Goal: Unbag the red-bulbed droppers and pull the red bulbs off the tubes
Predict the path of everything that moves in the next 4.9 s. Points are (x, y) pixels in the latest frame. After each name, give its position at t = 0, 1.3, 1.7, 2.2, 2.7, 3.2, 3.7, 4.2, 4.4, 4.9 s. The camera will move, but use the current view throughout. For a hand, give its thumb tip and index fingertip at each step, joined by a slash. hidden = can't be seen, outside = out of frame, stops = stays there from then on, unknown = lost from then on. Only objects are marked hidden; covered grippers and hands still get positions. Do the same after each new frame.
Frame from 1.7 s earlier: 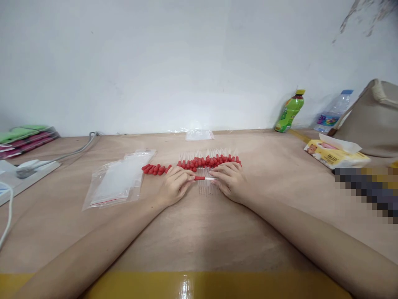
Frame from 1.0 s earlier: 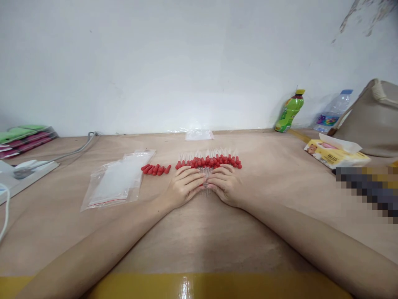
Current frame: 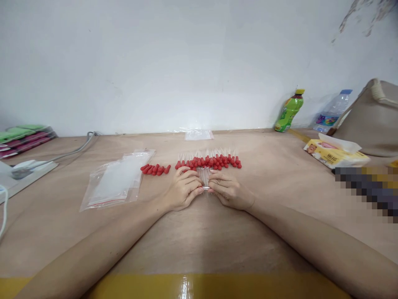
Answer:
red rubber bulb: (201, 189) (201, 186) (202, 185) (200, 186) (198, 187) (153, 150) (151, 165) hidden hidden hidden
clear dropper tube: (207, 189) (207, 186) (207, 185) (207, 187) (206, 187) (216, 166) (214, 176) hidden hidden hidden
left hand: (202, 188)/(203, 190) (204, 188)/(203, 183) (203, 187)/(204, 182) (201, 186)/(200, 187) (197, 186)/(194, 188) (154, 153)/(155, 148) (157, 165)/(152, 160) (173, 164)/(169, 162) (180, 167)/(176, 166) (179, 169)/(178, 167)
right hand: (211, 191)/(207, 191) (210, 188)/(208, 187) (208, 188)/(205, 187) (209, 188)/(208, 190) (214, 189)/(208, 187) (224, 173)/(219, 168) (217, 178)/(212, 174) (214, 172)/(214, 172) (216, 171)/(214, 172) (216, 173)/(219, 158)

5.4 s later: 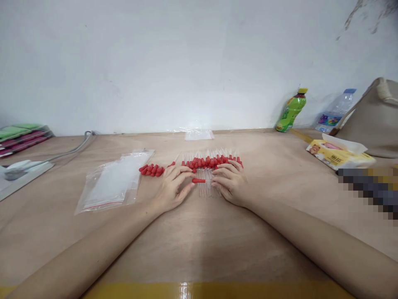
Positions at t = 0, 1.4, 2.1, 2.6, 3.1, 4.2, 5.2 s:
red rubber bulb: (198, 180) (201, 189) (147, 155) hidden hidden hidden hidden
clear dropper tube: (211, 181) (208, 189) (219, 173) (219, 180) hidden hidden hidden
red rubber bulb: (172, 164) (172, 164) (172, 164) (172, 164) (172, 164) (201, 184) (203, 189)
clear dropper tube: (177, 158) (177, 158) (177, 158) (177, 158) (177, 158) (210, 184) (209, 189)
left hand: (194, 185)/(196, 177) (199, 191)/(201, 189) (150, 159)/(145, 154) (162, 160)/(158, 161) (172, 164)/(169, 165) (203, 188)/(205, 183) (203, 190)/(205, 188)
right hand: (213, 183)/(211, 182) (217, 189)/(212, 190) (228, 178)/(224, 178) (219, 182)/(219, 179) (213, 188)/(217, 180) (215, 188)/(212, 184) (213, 191)/(210, 192)

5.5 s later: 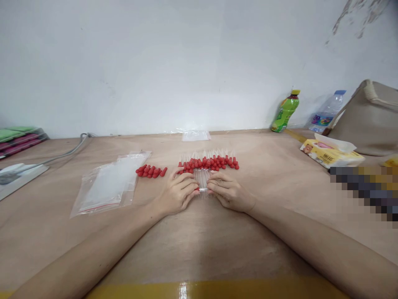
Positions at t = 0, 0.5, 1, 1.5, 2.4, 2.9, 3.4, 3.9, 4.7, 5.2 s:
red rubber bulb: (197, 189) (169, 159) (151, 162) (136, 165) stops
clear dropper tube: (205, 190) (216, 167) (220, 175) (217, 182) hidden hidden hidden hidden hidden hidden
red rubber bulb: hidden hidden hidden hidden hidden (178, 163) (189, 190) (194, 190) (197, 195) (196, 197)
clear dropper tube: hidden hidden hidden hidden hidden (183, 156) (205, 189) (204, 189) (202, 195) (204, 197)
left hand: (198, 191)/(199, 189) (167, 162)/(170, 159) unknown
right hand: (211, 192)/(206, 190) (223, 171)/(219, 168) (228, 180)/(225, 181) (217, 187)/(219, 183) (213, 189)/(214, 179) (218, 183)/(217, 176) (214, 195)/(208, 181) (210, 192)/(205, 188) (207, 197)/(203, 198) (214, 199)/(206, 197)

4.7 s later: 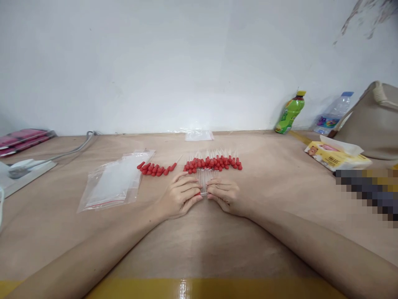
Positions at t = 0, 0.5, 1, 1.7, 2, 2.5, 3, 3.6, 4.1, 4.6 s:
red rubber bulb: (200, 194) (199, 196) (149, 152) (143, 164) hidden hidden hidden hidden hidden hidden
clear dropper tube: (205, 194) (208, 196) (226, 173) (224, 174) (222, 180) (221, 184) hidden hidden hidden hidden
red rubber bulb: (172, 167) (172, 167) (172, 167) (172, 167) (172, 167) (173, 165) (197, 189) (200, 191) (203, 192) (204, 195)
clear dropper tube: (179, 159) (179, 159) (179, 159) (179, 159) (179, 159) (179, 159) (212, 186) (208, 191) (208, 192) (208, 195)
left hand: (200, 196)/(202, 194) (200, 198)/(201, 196) (151, 156)/(154, 151) (149, 161)/(143, 161) (155, 158)/(151, 158) (173, 167)/(169, 167) (190, 190)/(191, 189) (200, 195)/(205, 187) (203, 196)/(207, 190) (203, 199)/(208, 194)
right hand: (210, 196)/(206, 197) (217, 198)/(210, 196) (234, 177)/(229, 174) (229, 179)/(226, 181) (225, 182)/(222, 180) (223, 182)/(222, 179) (221, 189)/(217, 171) (215, 194)/(213, 192) (209, 196)/(206, 191) (211, 199)/(207, 197)

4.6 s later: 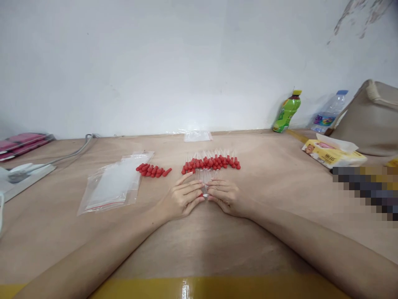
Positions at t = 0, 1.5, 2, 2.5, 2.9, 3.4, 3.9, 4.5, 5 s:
red rubber bulb: (201, 195) (161, 160) (161, 166) (168, 164) (176, 162) (175, 151) stops
clear dropper tube: (206, 195) (222, 175) (222, 173) (221, 176) (218, 184) hidden hidden hidden hidden
red rubber bulb: hidden hidden hidden hidden hidden hidden (189, 161) (190, 188) (196, 191)
clear dropper tube: hidden hidden hidden hidden hidden hidden (197, 155) (207, 187) (204, 191)
left hand: (202, 199)/(206, 195) (160, 164)/(164, 161) (166, 168)/(163, 165) (173, 174)/(171, 170) (187, 181)/(186, 177) (192, 163)/(189, 161) (186, 164)/(184, 165) (186, 189)/(188, 187) (199, 194)/(203, 188)
right hand: (209, 199)/(206, 198) (228, 177)/(224, 174) (228, 177)/(226, 177) (226, 177)/(222, 177) (217, 195)/(217, 179) (222, 213)/(214, 172) (219, 194)/(217, 167) (211, 192)/(206, 183) (207, 195)/(203, 191)

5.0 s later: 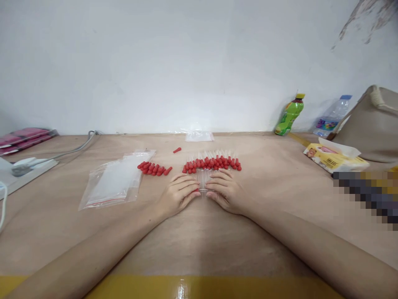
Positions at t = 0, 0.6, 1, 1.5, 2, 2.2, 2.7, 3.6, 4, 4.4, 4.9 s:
red rubber bulb: (197, 190) (198, 194) (196, 194) (161, 160) (163, 167) hidden hidden hidden hidden hidden hidden
clear dropper tube: (205, 190) (203, 194) (204, 195) (225, 170) (223, 177) (221, 184) hidden hidden hidden hidden hidden
red-bulbed dropper: hidden hidden hidden hidden hidden hidden (185, 166) (198, 189) (203, 194) stops
left hand: (199, 193)/(204, 188) (199, 196)/(203, 194) (197, 197)/(199, 196) (161, 164)/(164, 157) (170, 169)/(166, 166) (172, 170)/(169, 168) (184, 170)/(182, 170) (185, 190)/(189, 186) (199, 197)/(204, 189) (199, 197)/(204, 193) (198, 195)/(202, 194)
right hand: (207, 194)/(204, 190) (208, 197)/(203, 197) (211, 199)/(205, 197) (230, 177)/(226, 169) (228, 179)/(224, 177) (221, 183)/(223, 179) (220, 186)/(222, 179) (211, 195)/(208, 187) (209, 195)/(206, 194) (205, 196)/(202, 197) (208, 197)/(205, 198)

